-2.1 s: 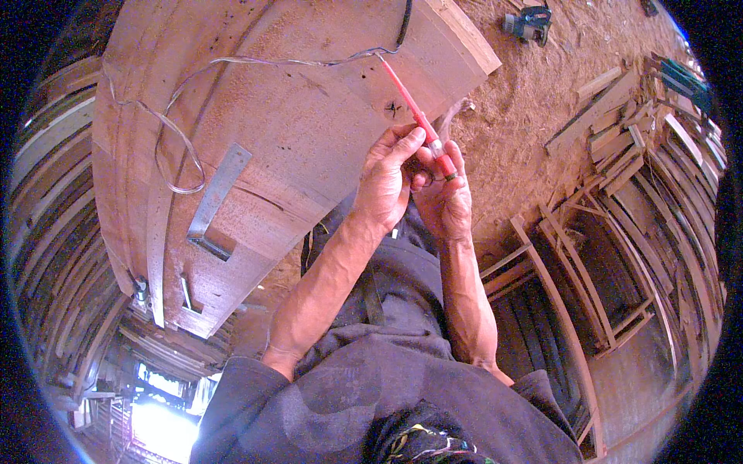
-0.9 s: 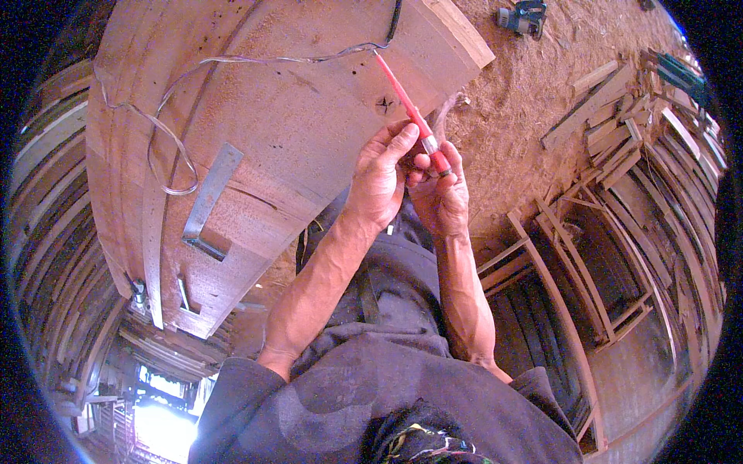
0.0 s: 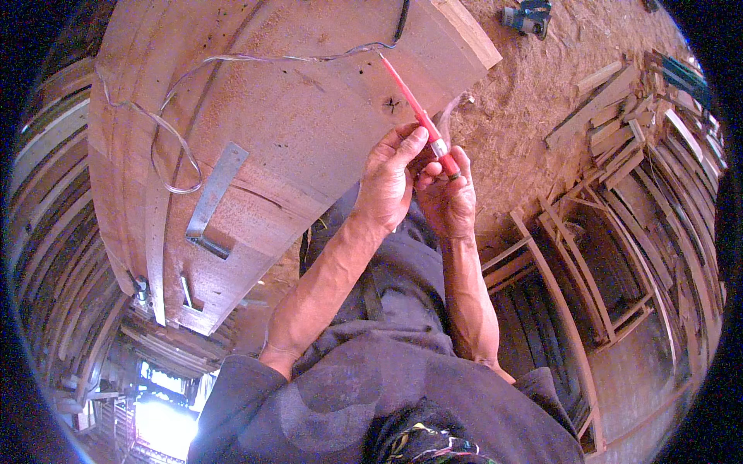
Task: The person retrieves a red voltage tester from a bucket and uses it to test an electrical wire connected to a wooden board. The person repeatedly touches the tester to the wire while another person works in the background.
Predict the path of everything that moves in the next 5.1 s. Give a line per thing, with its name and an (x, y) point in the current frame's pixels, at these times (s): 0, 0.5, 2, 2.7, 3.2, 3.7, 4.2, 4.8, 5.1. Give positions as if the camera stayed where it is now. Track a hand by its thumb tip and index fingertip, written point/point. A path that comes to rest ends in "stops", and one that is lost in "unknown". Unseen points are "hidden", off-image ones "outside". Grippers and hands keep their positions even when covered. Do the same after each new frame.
red voltage tester: (423, 116) (420, 116) (385, 124) (384, 121) stops
left hand: (418, 131)/(428, 129) (416, 131)/(428, 129) (377, 142)/(390, 138) (379, 137)/(391, 131) (377, 136)/(392, 131) (377, 135)/(390, 131) (374, 134)/(385, 134) (374, 133)/(385, 132) (374, 135)/(388, 128)
right hand: (464, 182)/(454, 146) (461, 173)/(454, 144) (438, 186)/(427, 149) (435, 185)/(422, 148) (432, 179)/(421, 147) stops

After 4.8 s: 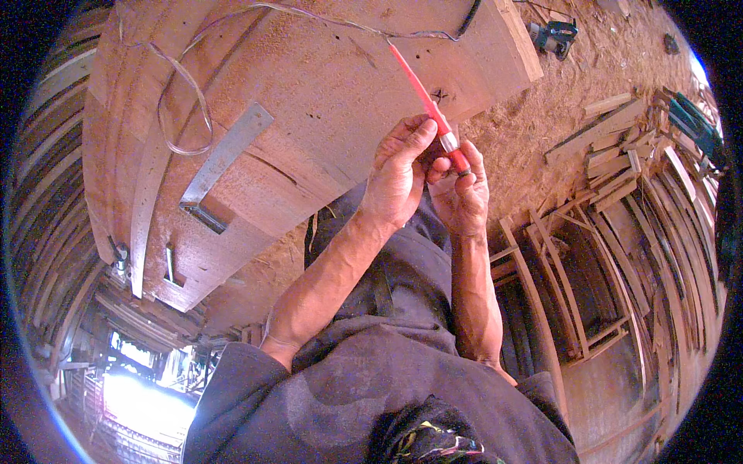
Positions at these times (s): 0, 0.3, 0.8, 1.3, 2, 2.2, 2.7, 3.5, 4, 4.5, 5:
red voltage tester: (432, 108) (431, 108) (442, 111) (536, 145) (566, 193) (564, 193) (557, 213) (547, 209) (530, 212) (503, 200) (503, 196)
twisted electrical wire with black end: (330, 20) (330, 20) (330, 20) (311, 14) (327, 24) (331, 9) (317, 29) (289, 52) (309, 63) (304, 70) (310, 71)
left hand: (426, 121)/(435, 122) (426, 123)/(439, 118) (420, 126)/(436, 125) (301, 27)/(304, 7) (332, 38)/(333, 22) (326, 17)/(325, 9) (288, 38)/(303, 53) (258, 62)/(295, 69) (267, 60)/(305, 81) (264, 69)/(307, 95) (271, 70)/(309, 102)
right hand: (471, 179)/(460, 144) (471, 177)/(461, 142) (481, 185)/(479, 146) (552, 227)/(558, 196) (562, 286)/(573, 248) (566, 297)/(576, 252) (576, 333)/(591, 290) (575, 321)/(584, 289) (564, 326)/(578, 298) (547, 330)/(557, 286) (546, 323)/(552, 278)

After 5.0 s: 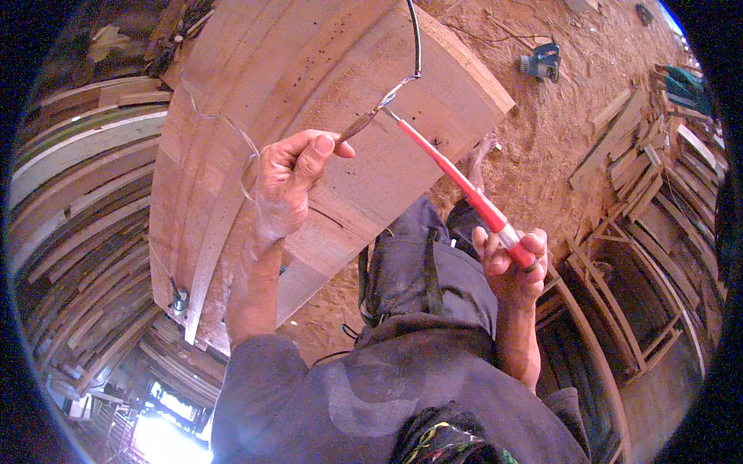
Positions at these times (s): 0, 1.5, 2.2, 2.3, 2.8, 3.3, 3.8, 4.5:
red voltage tester: (467, 188) (475, 186) (471, 192) (470, 192) (521, 197) (534, 200) (546, 195) (550, 194)
twisted electrical wire with black end: (344, 137) (357, 147) (350, 142) (352, 138) (369, 116) (355, 112) (350, 115) (354, 129)
left hand: (326, 137)/(345, 153) (350, 152)/(352, 151) (345, 152)/(344, 145) (345, 146)/(345, 139) (368, 125)/(366, 122) (354, 118)/(351, 115) (349, 126)/(345, 122) (361, 141)/(349, 137)
right hand: (531, 276)/(521, 237) (549, 263)/(532, 225) (545, 266)/(531, 232) (538, 263)/(524, 230) (524, 218)/(518, 198) (535, 222)/(530, 201) (545, 217)/(539, 194) (553, 217)/(547, 194)

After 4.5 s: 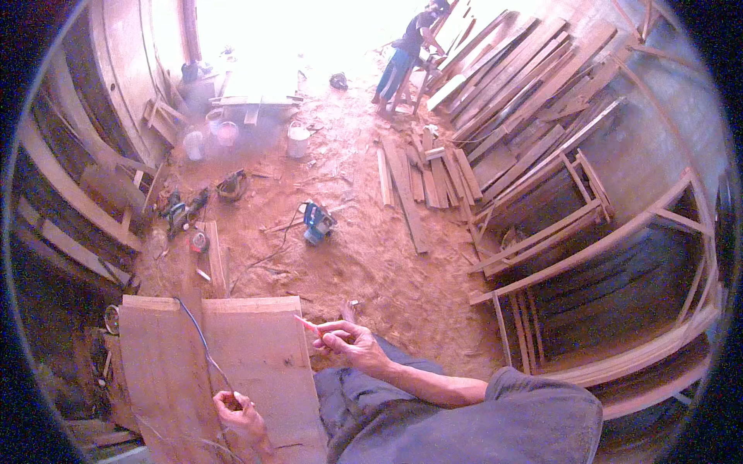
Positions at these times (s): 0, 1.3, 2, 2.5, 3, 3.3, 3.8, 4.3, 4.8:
red voltage tester: (316, 331) (270, 374) (261, 361) (269, 367) (251, 349) stops
right hand: (327, 337)/(318, 331) (318, 370)/(302, 364) (303, 351)/(286, 347) (312, 353)/(294, 351) (292, 341)/(277, 336) (284, 341)/(266, 340) (283, 345)/(268, 342) stops

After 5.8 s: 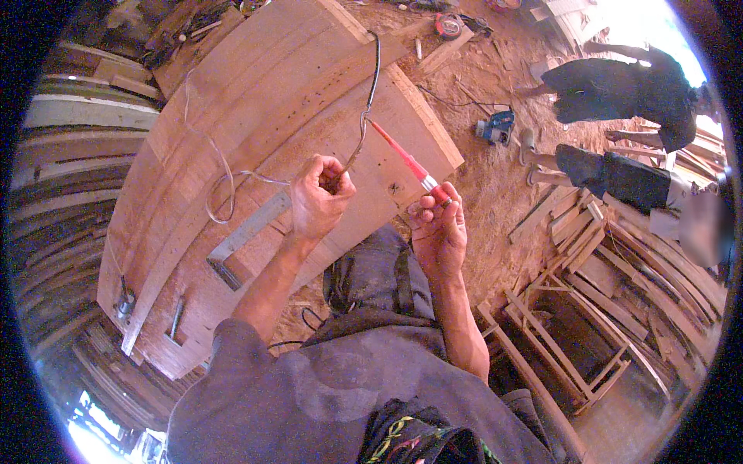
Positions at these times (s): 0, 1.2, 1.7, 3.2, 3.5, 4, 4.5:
red voltage tester: (411, 161) (413, 161) (413, 161) (417, 200) (411, 203) (406, 206) (402, 210)
right hand: (457, 204)/(445, 184) (462, 202)/(450, 182) (460, 202)/(449, 183) (464, 244)/(455, 225) (456, 250)/(448, 230) (450, 253)/(438, 235) (442, 259)/(432, 243)

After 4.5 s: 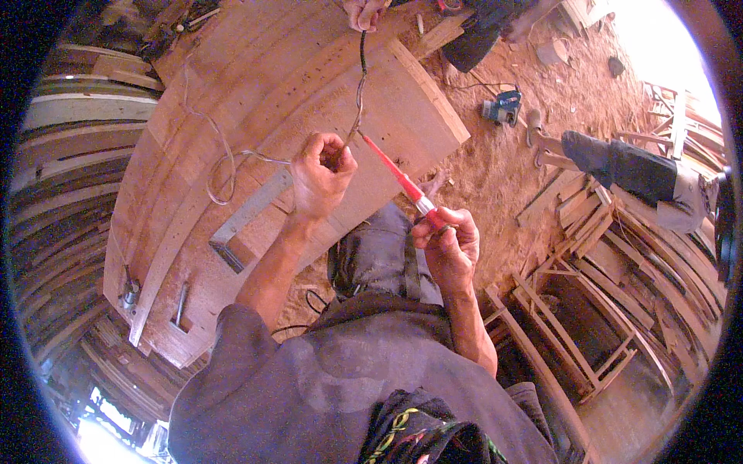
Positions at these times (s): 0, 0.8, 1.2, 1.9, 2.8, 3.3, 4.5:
red voltage tester: (405, 182) (411, 174) (419, 175) (414, 171) (442, 188) (466, 195) (477, 212)
twisted electrical wire with black end: (347, 143) (350, 139) (350, 138) (349, 135) (336, 134) (331, 129) (314, 135)
left hand: (349, 148)/(340, 147) (351, 148)/(345, 145) (347, 146)/(342, 143) (348, 146)/(343, 143) (334, 149)/(331, 134) (327, 137)/(325, 128) (311, 140)/(308, 135)
right hand: (448, 233)/(437, 217) (464, 216)/(454, 197) (471, 219)/(462, 198) (466, 211)/(455, 195) (483, 225)/(474, 208) (499, 236)/(492, 220) (507, 256)/(501, 240)

